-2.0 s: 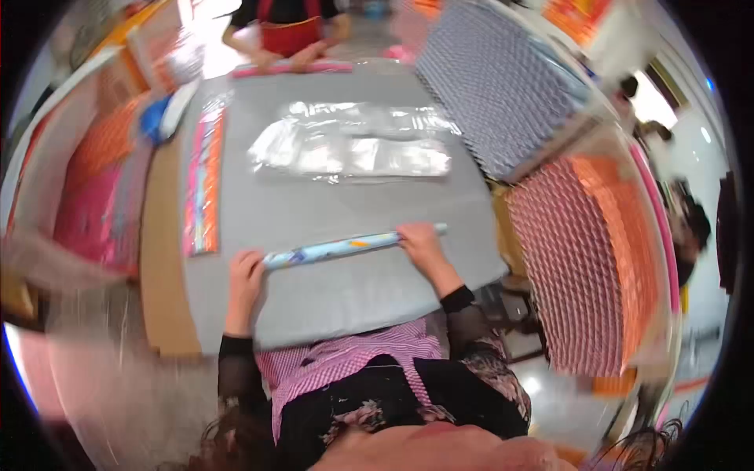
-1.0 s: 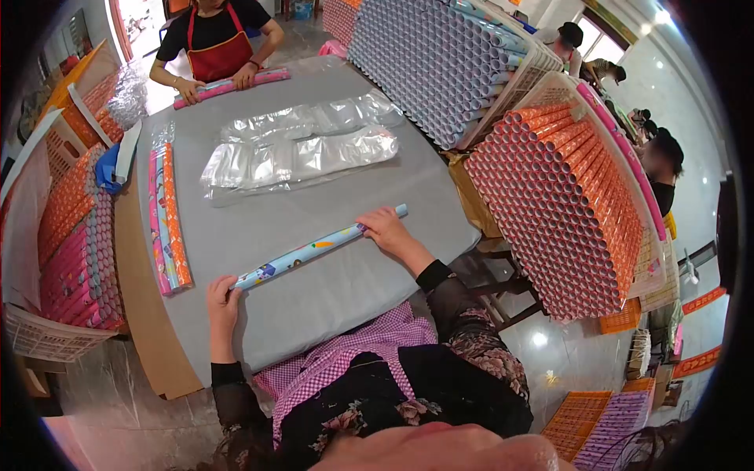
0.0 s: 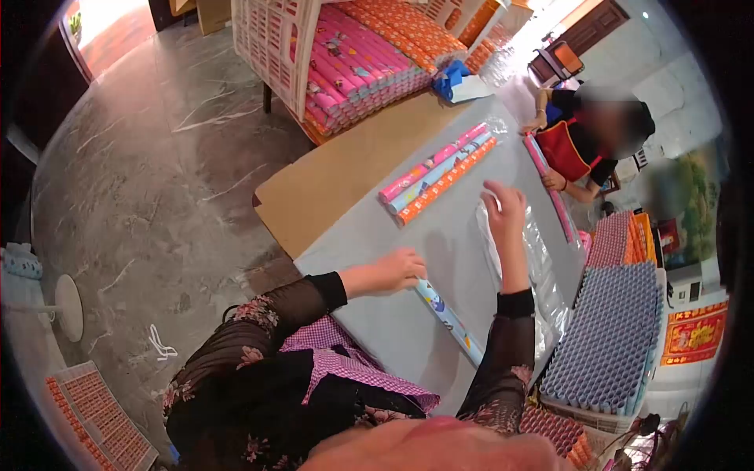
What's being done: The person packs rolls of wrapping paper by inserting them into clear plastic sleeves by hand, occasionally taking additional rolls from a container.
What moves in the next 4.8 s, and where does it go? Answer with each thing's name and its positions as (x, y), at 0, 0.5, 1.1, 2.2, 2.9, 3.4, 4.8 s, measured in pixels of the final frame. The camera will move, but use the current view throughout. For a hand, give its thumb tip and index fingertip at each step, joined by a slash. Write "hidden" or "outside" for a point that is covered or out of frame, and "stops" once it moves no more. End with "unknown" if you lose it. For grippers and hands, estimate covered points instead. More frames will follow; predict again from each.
light blue patterned wrapping paper roll: (452, 323) (441, 309) (434, 304) (448, 320) (456, 328) (465, 334) (456, 333)
pink patterned wrapping paper roll: hidden (340, 58) (337, 64) (377, 124) (470, 286) (473, 312) (469, 323)
right hand: (486, 195)/(487, 185) (365, 91)/(369, 81) (352, 96)/(361, 91) (428, 180)/(423, 174) (505, 362)/(497, 346) (512, 367)/(507, 354) (495, 367)/(491, 357)

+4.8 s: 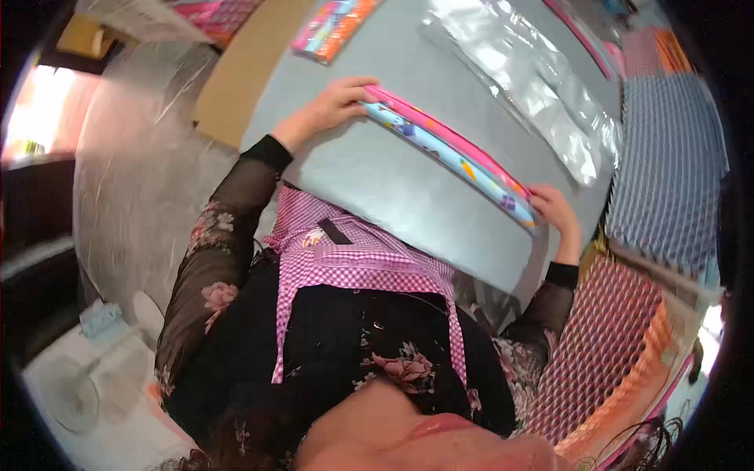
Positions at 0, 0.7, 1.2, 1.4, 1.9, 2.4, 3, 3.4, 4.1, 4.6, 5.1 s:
light blue patterned wrapping paper roll: (455, 160) (447, 153) (443, 154) (438, 149) (428, 149) (403, 126) (381, 118) (383, 115) (420, 140) (461, 165) (448, 158)
pink patterned wrapping paper roll: (457, 140) (453, 139) (452, 140) (447, 138) (436, 136) (409, 111) (387, 101) (389, 100) (429, 127) (466, 152) (456, 145)
orange patterned wrapping paper roll: hidden hidden hidden hidden hidden hidden outside outside outside (449, 175) (433, 177)
left hand: (366, 111)/(372, 102) (362, 110)/(375, 95) (364, 111)/(377, 89) (363, 111)/(375, 89) (359, 112)/(373, 90) (360, 112)/(370, 86) (366, 119)/(376, 90) (364, 117)/(374, 86) (358, 111)/(366, 89) (364, 110)/(378, 89) (359, 108)/(378, 87)
right hand: (532, 202)/(526, 190) (516, 216)/(527, 191) (512, 220)/(526, 189) (502, 214)/(520, 178) (424, 95)/(417, 46) outside outside outside (492, 11)/(495, 0) (534, 290)/(542, 276) (516, 259)/(521, 247)

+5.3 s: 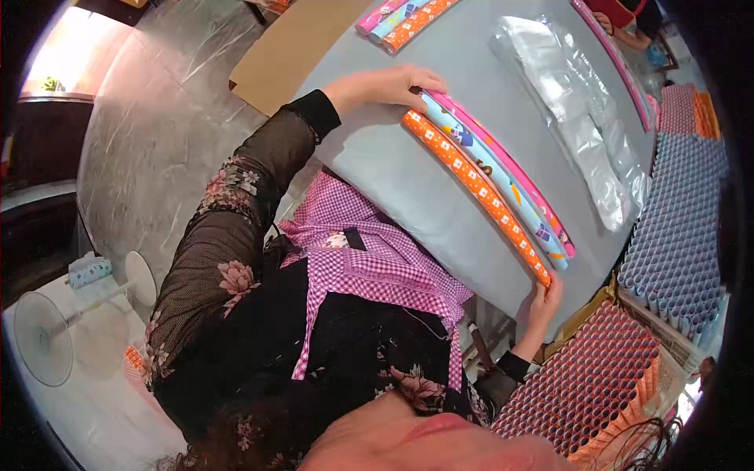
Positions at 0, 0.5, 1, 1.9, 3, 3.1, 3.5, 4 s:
light blue patterned wrapping paper roll: (498, 174) (497, 176) (499, 178) (507, 189) (515, 195) (514, 193) (509, 191) (493, 172)
pink patterned wrapping paper roll: (508, 162) (507, 165) (509, 165) (518, 178) (527, 185) (525, 184) (519, 182) (502, 162)
orange patterned wrapping paper roll: (483, 191) (482, 190) (485, 188) (502, 203) (508, 211) (507, 209) (503, 206) (479, 185)
left hand: (423, 110)/(446, 95) (421, 109)/(446, 94) (426, 108)/(445, 96) (425, 144)/(450, 102) (426, 145)/(448, 100) (426, 145)/(447, 99) (427, 143)/(449, 102) (425, 138)/(446, 101)
right hand: (542, 282)/(549, 271) (543, 278)/(550, 267) (545, 272)/(553, 265) (548, 271)/(560, 268) (586, 261)/(584, 246) (585, 263)/(581, 248) (583, 262)/(578, 250) (565, 211)/(584, 201)

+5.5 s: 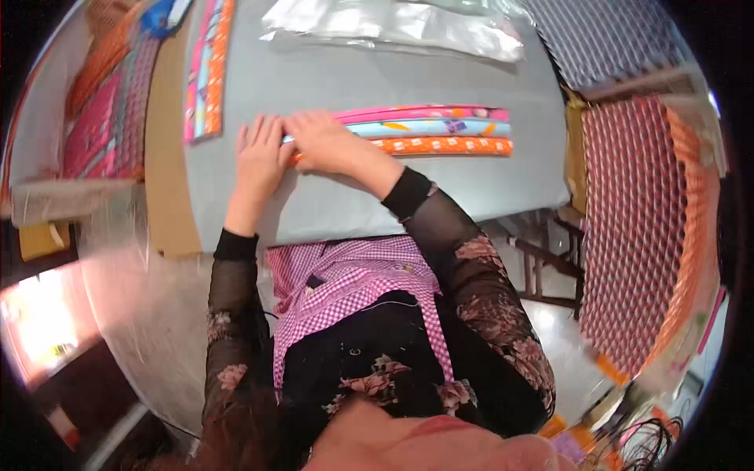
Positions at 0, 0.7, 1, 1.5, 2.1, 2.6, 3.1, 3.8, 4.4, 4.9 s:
light blue patterned wrapping paper roll: (395, 128) (401, 128) (394, 128) (393, 130) (421, 129) (416, 133) (420, 130) (406, 129) (388, 130) (377, 132)
pink patterned wrapping paper roll: (395, 114) (399, 112) (391, 113) (390, 115) (418, 114) (414, 118) (419, 114) (405, 113) (386, 115) (375, 118)
orange patterned wrapping paper roll: (397, 147) (403, 146) (396, 148) (393, 148) (422, 147) (418, 151) (421, 148) (406, 147) (391, 149) (380, 150)
clear plastic sleeve: hidden hidden hidden hidden hidden (420, 23) (414, 19) outside (93, 132) (153, 165)
left hand: (291, 143)/(282, 119) (301, 148)/(280, 119) (303, 152)/(280, 126) (290, 150)/(277, 122) (475, 50)/(468, 34) (486, 58)/(485, 51) (487, 30)/(474, 26) outside (32, 219)/(27, 216) (218, 144)/(216, 128)
right hand: (299, 162)/(289, 126) (301, 160)/(293, 128) (299, 159)/(287, 125) (297, 154)/(285, 125) (298, 151)/(288, 133) (317, 110)/(295, 106) (302, 123)/(278, 122) (301, 162)/(293, 129) (300, 159)/(289, 130) (300, 162)/(285, 126)

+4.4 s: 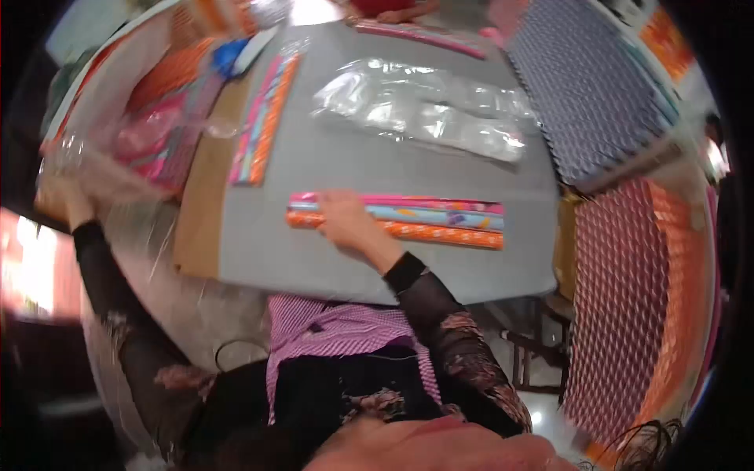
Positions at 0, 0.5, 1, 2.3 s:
clear plastic sleeve: (147, 135) (197, 189) (235, 209) (236, 211)
left hand: (72, 174)/(68, 168) (259, 192)/(261, 179) (306, 221)/(303, 199) (320, 211)/(313, 198)

